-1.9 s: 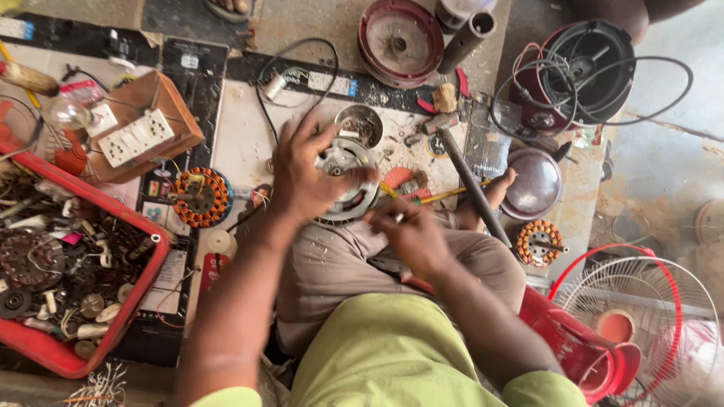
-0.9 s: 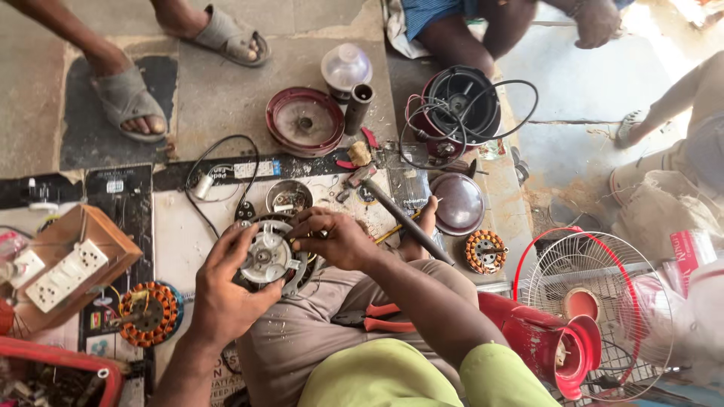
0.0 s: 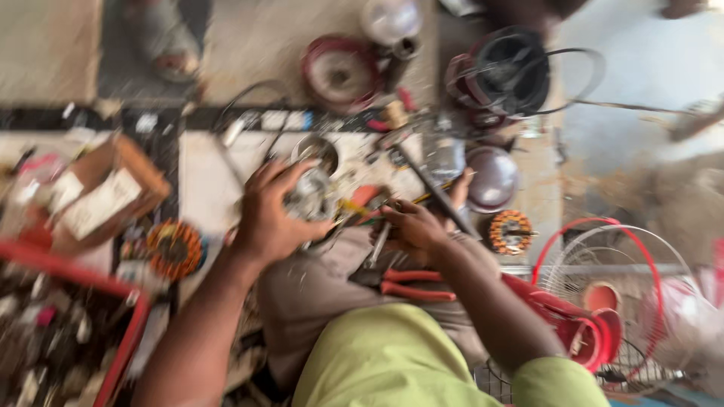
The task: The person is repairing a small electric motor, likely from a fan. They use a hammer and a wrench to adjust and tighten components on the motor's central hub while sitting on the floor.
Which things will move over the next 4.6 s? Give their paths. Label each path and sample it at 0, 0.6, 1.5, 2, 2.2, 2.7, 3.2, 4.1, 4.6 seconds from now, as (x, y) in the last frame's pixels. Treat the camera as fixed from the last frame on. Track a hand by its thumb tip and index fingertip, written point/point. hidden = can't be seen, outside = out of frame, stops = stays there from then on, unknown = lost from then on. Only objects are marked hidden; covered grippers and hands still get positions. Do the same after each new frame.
small electric motor with silver end bracket: (308, 197) (295, 197) (284, 196) (286, 192) (289, 188) (288, 189) (283, 184) (291, 182) (290, 182)
silver combination wrench: (379, 242) (336, 189) (362, 208) (376, 217) (387, 223) (322, 173) hidden hidden (325, 170)
left hand: (327, 222)/(309, 164) (321, 225)/(293, 157) (309, 218)/(281, 153) (308, 216)/(282, 149) (308, 213)/(280, 147) (310, 213)/(281, 146) (306, 209)/(278, 143) (309, 214)/(284, 141) (310, 212)/(284, 140)
right hand: (383, 210)/(376, 211) (341, 194)/(335, 182) (323, 203)/(313, 188) (357, 183)/(353, 183) (362, 189)/(359, 185) (317, 184)/(309, 175) (314, 182)/(311, 176) (321, 180)/(318, 170) (318, 180)/(318, 174)

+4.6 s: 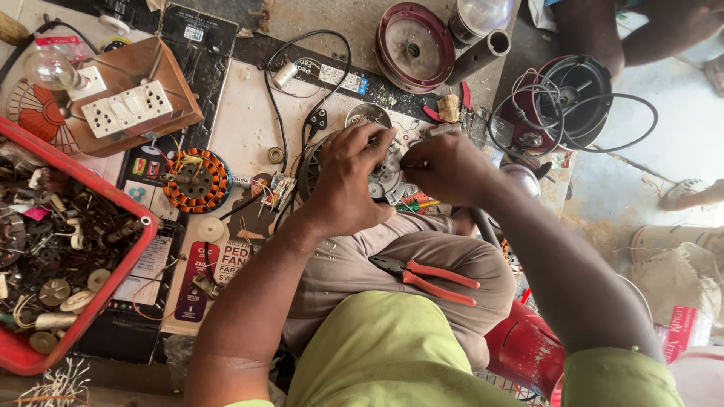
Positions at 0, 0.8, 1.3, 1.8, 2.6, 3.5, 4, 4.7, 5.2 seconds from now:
right hand: (405, 175)/(404, 169) (413, 175)/(410, 166) (410, 179)/(410, 185) (414, 171)/(409, 164) (413, 176)/(417, 169) (420, 172)/(422, 166) (410, 180)/(420, 181) (417, 195)/(420, 193) (417, 182)/(427, 176)

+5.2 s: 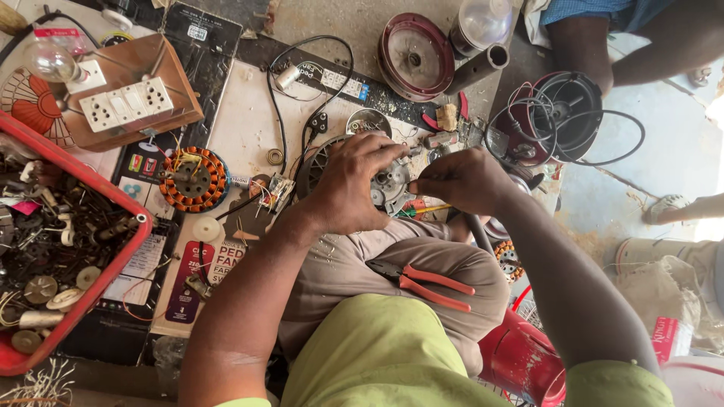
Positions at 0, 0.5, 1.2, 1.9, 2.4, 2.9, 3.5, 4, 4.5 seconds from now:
silver combination wrench: hidden hidden hidden (414, 230) (420, 208) (427, 185) (417, 218) (408, 247) hidden
left hand: (385, 215)/(403, 145) (388, 215)/(405, 145) (388, 216)/(409, 152) (390, 215)/(412, 152) (390, 217)/(411, 154) stops
right hand: (416, 191)/(425, 185) (406, 198)/(405, 188) (415, 194)/(420, 188) (411, 203)/(408, 223) (428, 200)/(429, 194) (418, 200)/(419, 193) (418, 202)/(424, 193) (421, 233)/(417, 227) (421, 201)/(423, 197)

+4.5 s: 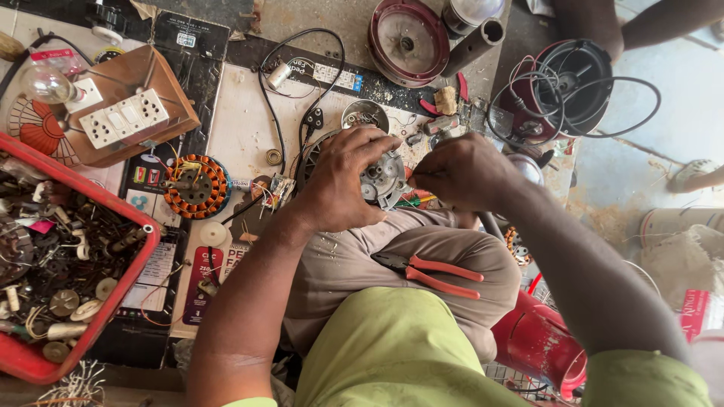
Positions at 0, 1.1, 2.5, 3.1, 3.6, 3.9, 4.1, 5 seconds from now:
silver combination wrench: hidden hidden (430, 155) (430, 161) (397, 229) (420, 209) (433, 179) (420, 183)
left hand: (383, 210)/(397, 140) (388, 221)/(395, 141) (394, 198)/(371, 138) (388, 195)/(349, 144) (390, 209)/(355, 141) (390, 205)/(355, 142) (396, 203)/(357, 145) (389, 203)/(347, 148)
right hand: (414, 183)/(416, 178) (445, 201)/(447, 192) (444, 131)/(459, 113) (449, 143)/(462, 127) (401, 236)/(390, 229) (426, 228)/(416, 218) (436, 197)/(428, 183) (413, 193)/(416, 189)

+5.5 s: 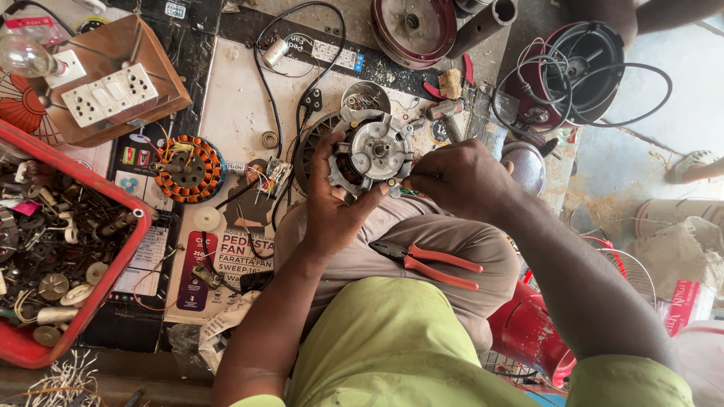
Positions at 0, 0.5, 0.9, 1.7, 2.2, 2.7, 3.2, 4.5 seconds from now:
small electric motor with silver end bracket: (377, 151) (377, 150) (374, 147) (373, 150) (374, 149) (375, 150) (375, 150) (347, 150)
silver combination wrench: (414, 179) (406, 196) (360, 212) (407, 180) (390, 220) (400, 201) (411, 180) (330, 217)
left hand: (383, 189)/(343, 133) (382, 193)/(344, 132) (368, 199)/(334, 123) (380, 192)/(339, 133) (373, 201)/(338, 135) (380, 207)/(340, 133) (382, 192)/(342, 133) (349, 194)/(330, 148)
right hand: (409, 186)/(412, 180) (412, 205)/(408, 201) (368, 208)/(360, 196) (410, 186)/(411, 179) (394, 205)/(383, 211) (423, 201)/(418, 184) (404, 184)/(403, 178) (354, 202)/(355, 196)

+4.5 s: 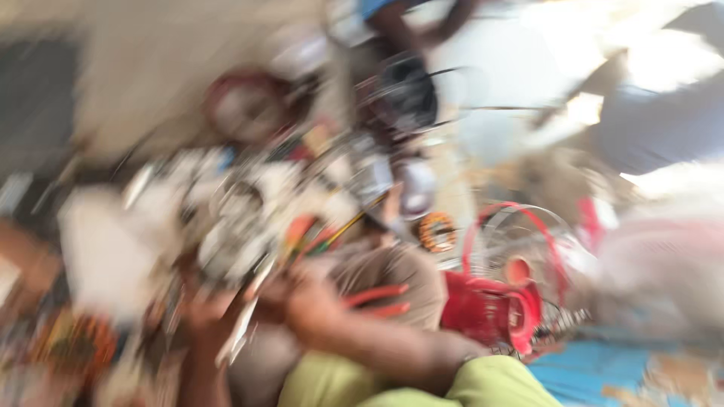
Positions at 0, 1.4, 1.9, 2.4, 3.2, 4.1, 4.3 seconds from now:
small electric motor with silver end bracket: (235, 243) (254, 231) stops
silver combination wrench: (246, 313) (301, 239) (290, 283) (296, 267) (305, 242) (297, 242) (294, 241)
left hand: (257, 280)/(216, 250) (277, 263)/(217, 230) stops
right hand: (262, 287)/(263, 281) (298, 245)/(289, 240) (291, 270)/(295, 254) (315, 253)/(307, 243) (302, 251)/(303, 247) (296, 246)/(289, 244) (298, 243)/(289, 241)

